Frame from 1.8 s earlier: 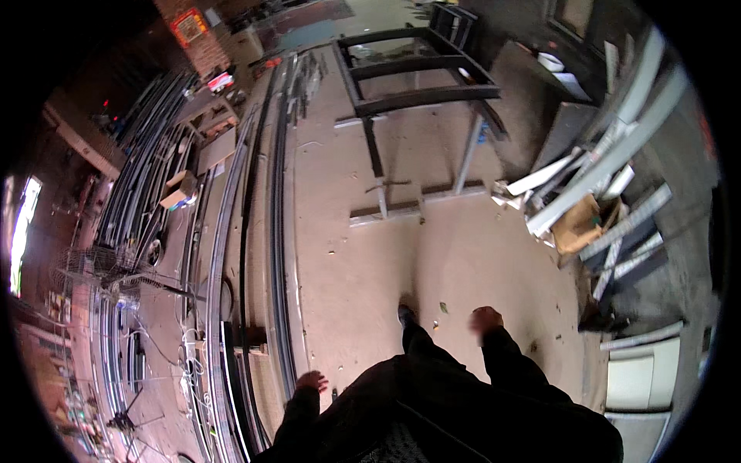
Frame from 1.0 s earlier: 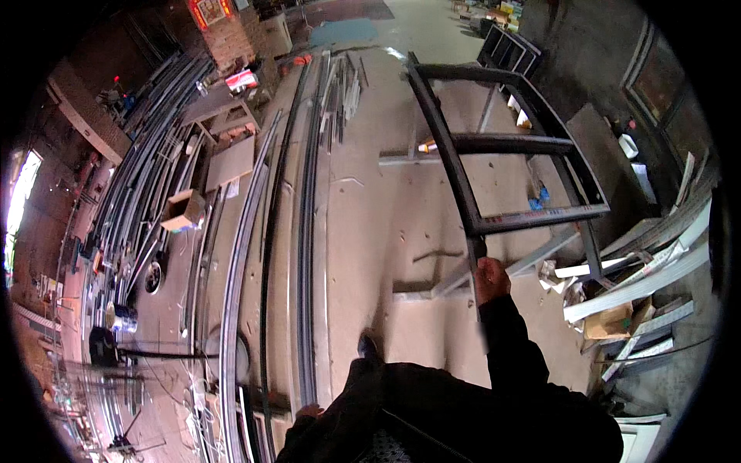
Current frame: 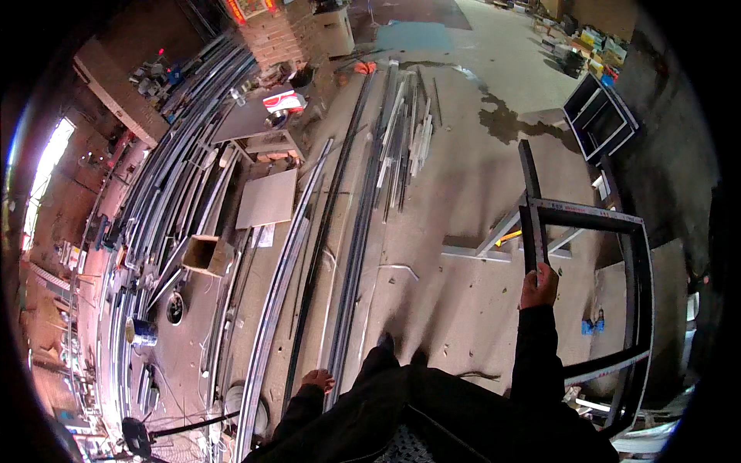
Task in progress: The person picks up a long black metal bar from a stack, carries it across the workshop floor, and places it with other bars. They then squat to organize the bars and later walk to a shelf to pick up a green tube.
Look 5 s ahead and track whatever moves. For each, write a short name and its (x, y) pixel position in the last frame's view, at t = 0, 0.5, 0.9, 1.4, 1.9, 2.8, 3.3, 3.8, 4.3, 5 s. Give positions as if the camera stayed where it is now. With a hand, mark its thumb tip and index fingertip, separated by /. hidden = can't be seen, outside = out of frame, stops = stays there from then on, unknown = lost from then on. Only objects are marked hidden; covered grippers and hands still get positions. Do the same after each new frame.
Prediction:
left hand: (325, 370)/(328, 373) (335, 276)/(332, 281) (349, 217)/(346, 216) (394, 139)/(392, 143) (437, 129)/(434, 133) (480, 109)/(477, 109) (488, 114)/(484, 113) (492, 116)/(488, 116) (494, 119)/(491, 118) (487, 118)/(484, 118)
right hand: (534, 275)/(542, 266) (539, 269)/(549, 271) (536, 273)/(545, 273) (534, 277)/(546, 274) (541, 232)/(551, 241) (534, 243)/(536, 252) (535, 235)/(536, 243) (537, 228)/(537, 237) (538, 224)/(539, 233) (530, 238)/(529, 247)

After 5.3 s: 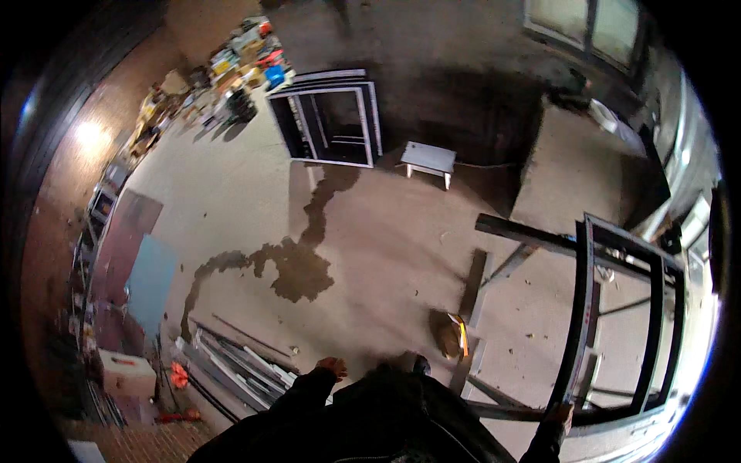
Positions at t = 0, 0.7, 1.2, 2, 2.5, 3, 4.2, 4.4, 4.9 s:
left hand: (342, 360)/(344, 365) (308, 327)/(311, 332) (274, 328)/(276, 330) (243, 252)/(247, 254) (219, 210)/(219, 212) (217, 206)/(217, 209) (212, 120)/(213, 122) (219, 113)/(220, 115) (227, 102)/(227, 103)
right hand: (556, 406)/(565, 407) (501, 344)/(518, 335) (425, 299)/(430, 297) (289, 158)/(292, 158) (321, 174)/(321, 177) (275, 142)/(278, 144) (262, 108)/(263, 110) (268, 105)/(268, 107) (280, 77)/(281, 79)

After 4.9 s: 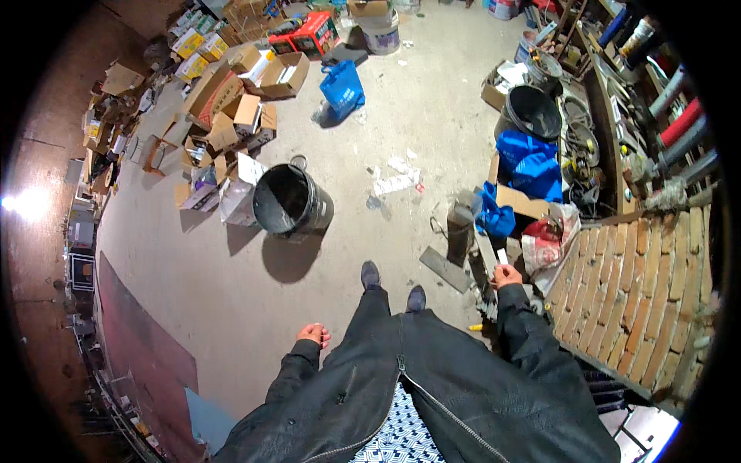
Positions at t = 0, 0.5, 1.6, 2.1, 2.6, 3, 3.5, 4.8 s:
blue tote bag with white print: (536, 175) (536, 175) (536, 175) (536, 175) (536, 175) (536, 175) (544, 176) (556, 169)
left hand: (319, 325)/(322, 328) (318, 238)/(319, 243) (365, 123)/(366, 129) (453, 127)/(448, 131) (470, 124)/(466, 128) (459, 139)/(457, 143) (479, 140)/(474, 144) (521, 148)/(524, 152)
right hand: (496, 269)/(495, 271) (480, 300)/(482, 305) (499, 223)/(497, 226) (482, 262)/(478, 264) (500, 201)/(495, 206) (531, 182)/(533, 188) (540, 178)/(544, 189) (535, 131)/(540, 138)

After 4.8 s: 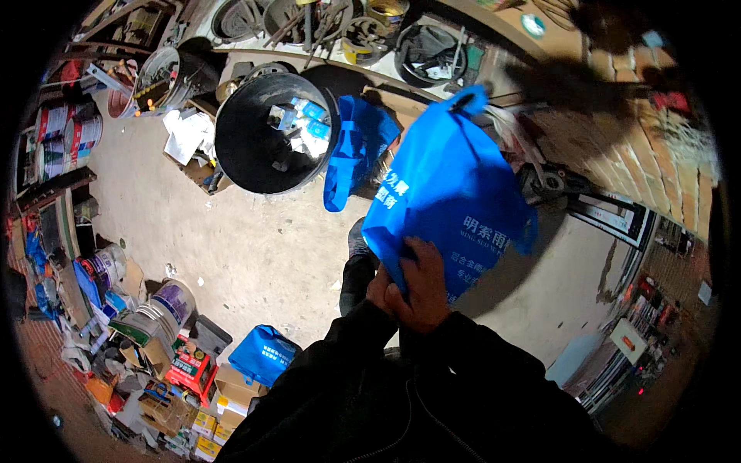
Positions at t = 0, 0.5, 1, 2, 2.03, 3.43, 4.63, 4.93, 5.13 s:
blue tote bag with white print: (449, 197) (444, 288) (470, 290) (483, 333) (482, 335) (484, 257) (424, 219) (401, 221) (414, 225)
left hand: (411, 277)/(404, 251) (446, 313)/(466, 308) (442, 304)/(457, 298) (479, 348)/(497, 353) (478, 347)/(497, 353) (438, 324)/(456, 283) (445, 290)/(464, 286) (432, 262)/(437, 264) (439, 269)/(429, 262)
right hand: (399, 281)/(407, 257) (442, 302)/(443, 298) (466, 322)/(469, 315) (492, 384)/(490, 379) (492, 385)/(491, 381) (418, 427)/(485, 320) (439, 320)/(458, 298) (443, 336)/(454, 330) (449, 353)/(462, 342)

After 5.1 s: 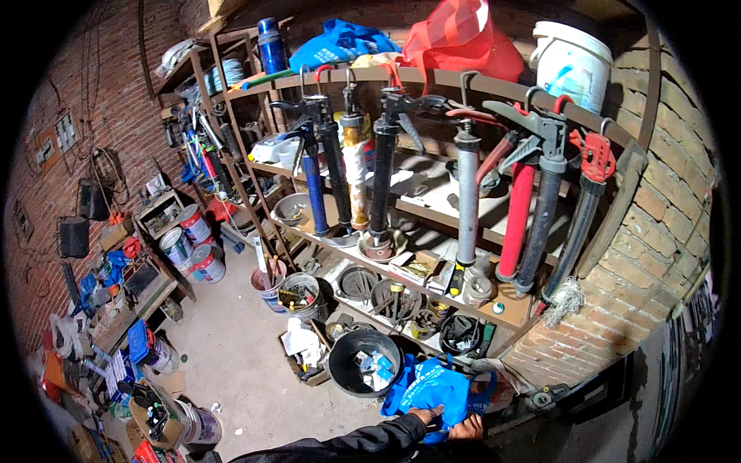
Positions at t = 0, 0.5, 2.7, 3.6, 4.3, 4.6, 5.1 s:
blue tote bag with white print: (434, 394) (439, 394) (432, 371) stops
left hand: (443, 405)/(440, 410) (429, 403)/(419, 406) outside outside (253, 435)/(257, 438) (228, 384)/(233, 387) (220, 358)/(223, 361)
right hand: (446, 424)/(451, 415) (453, 428)/(457, 421) outside (425, 452)/(426, 451) (287, 260)/(286, 264) (247, 151)/(243, 157) (272, 69)/(265, 79)

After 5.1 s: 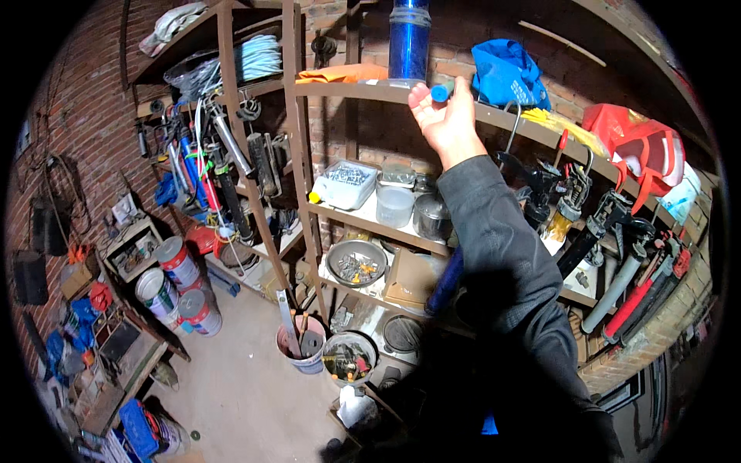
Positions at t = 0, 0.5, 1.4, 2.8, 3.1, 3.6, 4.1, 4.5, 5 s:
long green tube: (440, 91) (433, 101) (351, 317) (267, 354) (283, 363) (293, 377) (306, 398) (313, 399) (354, 316)
left hand: (287, 461)/outside (257, 431)/(260, 431) (318, 311)/(339, 297) (215, 336)/(223, 336) (190, 336)/(202, 331) (182, 346)/(197, 343) (213, 355)/(235, 357) (232, 348)/(252, 354) (301, 366)/(331, 372)
right hand: (458, 80)/(434, 88) (434, 131)/(418, 135) (414, 415)/(424, 413) (399, 398)/(401, 385) (409, 386)/(413, 371) (394, 397)/(403, 387) (396, 438)/(408, 440) (405, 440)/(415, 444) (428, 419)/(432, 417)

